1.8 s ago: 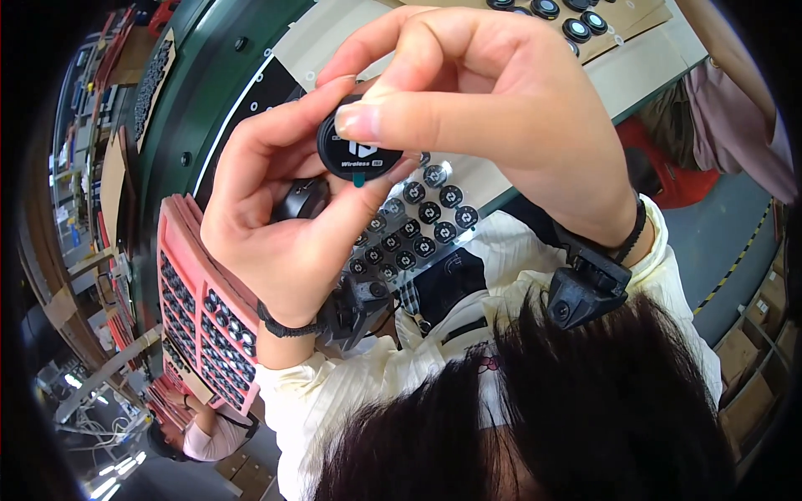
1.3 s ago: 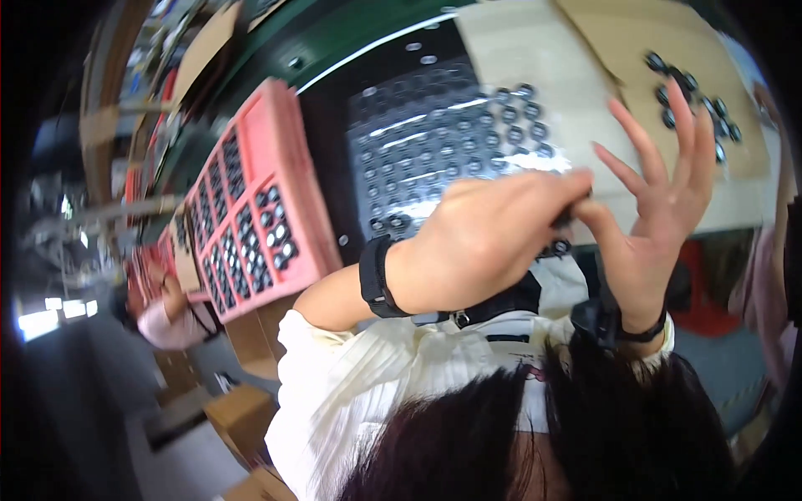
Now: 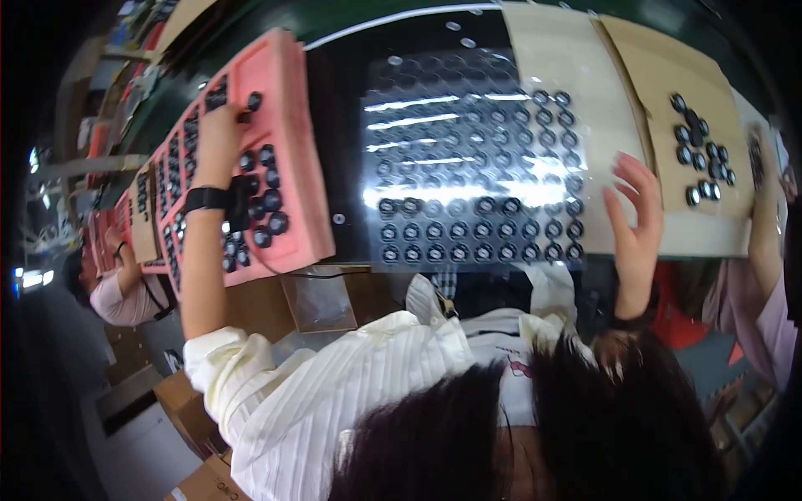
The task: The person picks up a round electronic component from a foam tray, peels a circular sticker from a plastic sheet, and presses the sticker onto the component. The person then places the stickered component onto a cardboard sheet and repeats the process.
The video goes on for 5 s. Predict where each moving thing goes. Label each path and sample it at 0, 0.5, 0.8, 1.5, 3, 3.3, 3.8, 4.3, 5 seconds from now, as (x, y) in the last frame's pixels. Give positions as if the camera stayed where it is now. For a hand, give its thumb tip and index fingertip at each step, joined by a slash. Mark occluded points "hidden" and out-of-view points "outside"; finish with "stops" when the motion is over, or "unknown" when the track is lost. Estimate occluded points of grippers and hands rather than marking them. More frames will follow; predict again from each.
round black component: hidden hidden hidden hidden (601, 163) (598, 163) (596, 157) (579, 140) (614, 133)
round black logo sticker: hidden hidden hidden (501, 160) (707, 221) (702, 221) (704, 222) (707, 209) (722, 236)
left hand: (244, 118)/(244, 107) (446, 142)/(432, 118) (468, 160)/(463, 127) (457, 155)/(454, 125) (692, 240)/(727, 186) (701, 261)/(734, 193) (707, 259)/(730, 184) (688, 234)/(715, 163) (682, 158)/(675, 162)
right hand: (609, 195)/(620, 165) (495, 200)/(501, 194) (510, 204)/(509, 179) (518, 225)/(520, 176) (713, 263)/(771, 234) (712, 252)/(766, 209) (708, 244)/(754, 187) (702, 235)/(741, 169) (710, 245)/(733, 239)

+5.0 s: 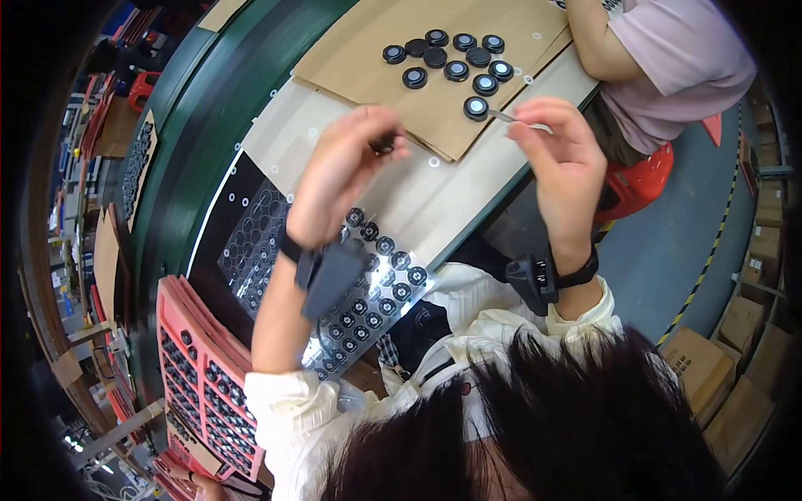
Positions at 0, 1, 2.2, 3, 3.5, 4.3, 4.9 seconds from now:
round black component: (383, 139) (355, 192) (319, 231) (206, 298) (175, 320) stops
round black logo sticker: (503, 116) (390, 196) (291, 260) hidden hidden hidden hidden
left hand: (397, 117)/(401, 125) (363, 223)/(334, 170) (322, 265)/(260, 234) (180, 325)/(175, 310) (168, 340)/(165, 328) (180, 329)/(174, 321) (206, 316)/(194, 305)
right hand: (504, 138)/(515, 102) (405, 175)/(421, 177) (301, 261)/(302, 251) (379, 228)/(360, 159) (386, 213)/(366, 163) (307, 329)/(307, 323) (313, 322)/(313, 315)

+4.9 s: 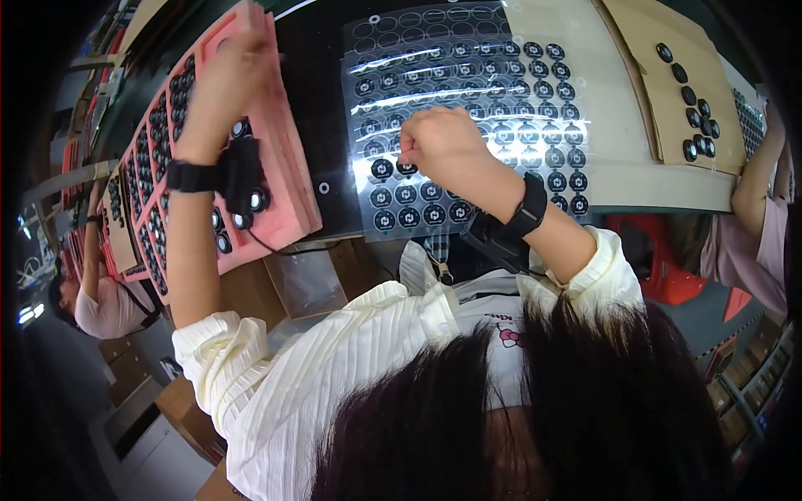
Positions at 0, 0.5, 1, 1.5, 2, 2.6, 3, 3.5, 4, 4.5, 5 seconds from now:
round black component: (664, 51) (664, 51) (664, 51) (667, 58) (669, 64) (615, 112) (614, 106) (627, 125) (636, 117) (550, 99) (609, 89)
round black logo sticker: (407, 165) (334, 111) (528, 103) (721, 168) (714, 166) (690, 170) (659, 127) (716, 147) (690, 134) (562, 102) (625, 91)
round black logo sticker: hidden hidden hidden hidden hidden hidden hidden (603, 100) (603, 100) (603, 100) (635, 148)
left hand: (266, 67)/(261, 47) (359, 123)/(351, 94) (339, 117)/(336, 99) (631, 34)/(633, 18) (657, 71)/(669, 58) (617, 109)/(610, 112) (608, 130)/(608, 94) (611, 159)/(619, 99) (615, 145)/(613, 85) (526, 122)/(542, 86) (601, 91)/(598, 85)
right hand: (402, 159)/(409, 152) (382, 166)/(354, 112) (364, 186)/(323, 126) (646, 213)/(717, 173) (646, 215)/(714, 170) (679, 176)/(723, 143) (654, 127)/(684, 77) (646, 158)/(728, 84) (640, 125)/(693, 53) (585, 89)/(593, 61) (636, 151)/(632, 140)

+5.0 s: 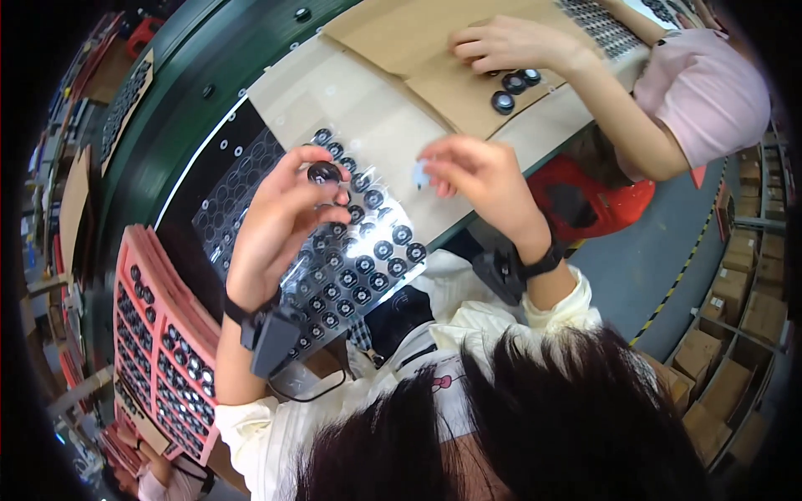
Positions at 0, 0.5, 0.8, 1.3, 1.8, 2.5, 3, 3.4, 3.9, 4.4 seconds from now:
round black component: (323, 174) (320, 210) (319, 235) (318, 281) (272, 323) (251, 334) (251, 339) (250, 342) (259, 339) (262, 344)
round black component: (503, 101) (503, 101) (490, 95) (356, 227) (321, 262) (294, 267) (300, 268) (295, 273) (302, 276) (301, 278)
round black logo sticker: (420, 174) (517, 211) (524, 188) (445, 197) (338, 276) (305, 269) (319, 268) (329, 260) stops
left hand: (336, 169)/(338, 159) (516, 97)/(507, 83) (493, 105)/(476, 86) (369, 248)/(354, 189) (341, 281)/(300, 228) (316, 280)/(275, 233) (312, 282)/(272, 239) (313, 286)/(266, 239) (327, 289)/(269, 248) (328, 285)/(269, 250)
right hand: (431, 170)/(425, 161) (526, 223)/(523, 210) (526, 196)/(528, 187) (465, 189)/(465, 179) (367, 255)/(337, 203) (315, 256)/(312, 213) (359, 264)/(300, 205) (417, 205)/(375, 146) (400, 155)/(366, 105) (366, 173)/(337, 125)

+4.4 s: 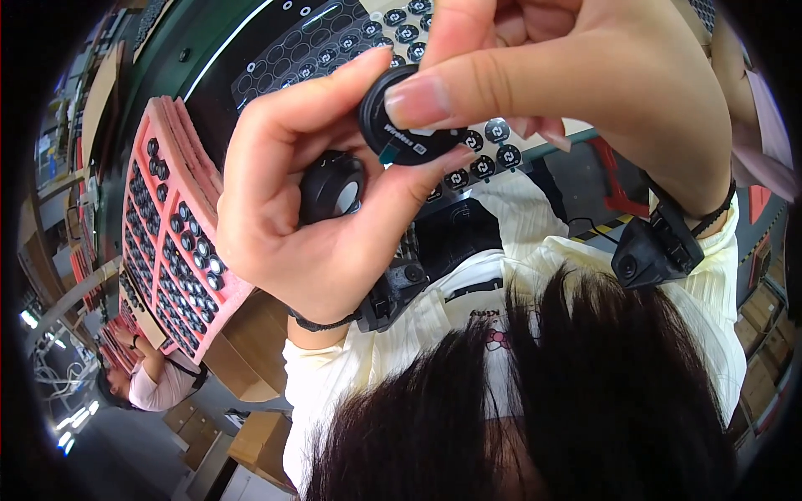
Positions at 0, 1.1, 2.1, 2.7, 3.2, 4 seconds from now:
round black component: (406, 115) (369, 119) hidden hidden hidden hidden
round black logo sticker: (420, 123) (370, 131) hidden hidden hidden hidden
clear plastic sticker sheet: (370, 140) (370, 140) (370, 140) (370, 140) (370, 140) (412, 200)
left hand: (429, 147)/(362, 66) (410, 120)/(341, 75) (143, 166)/(138, 154) (147, 167)/(149, 156) (167, 167)/(157, 155) (333, 304)/(321, 282)
right hand: (495, 38)/outside (635, 137)/(634, 95) (472, 113)/(452, 83) (504, 127)/(472, 78) (498, 146)/(468, 88) (526, 230)/(507, 171)

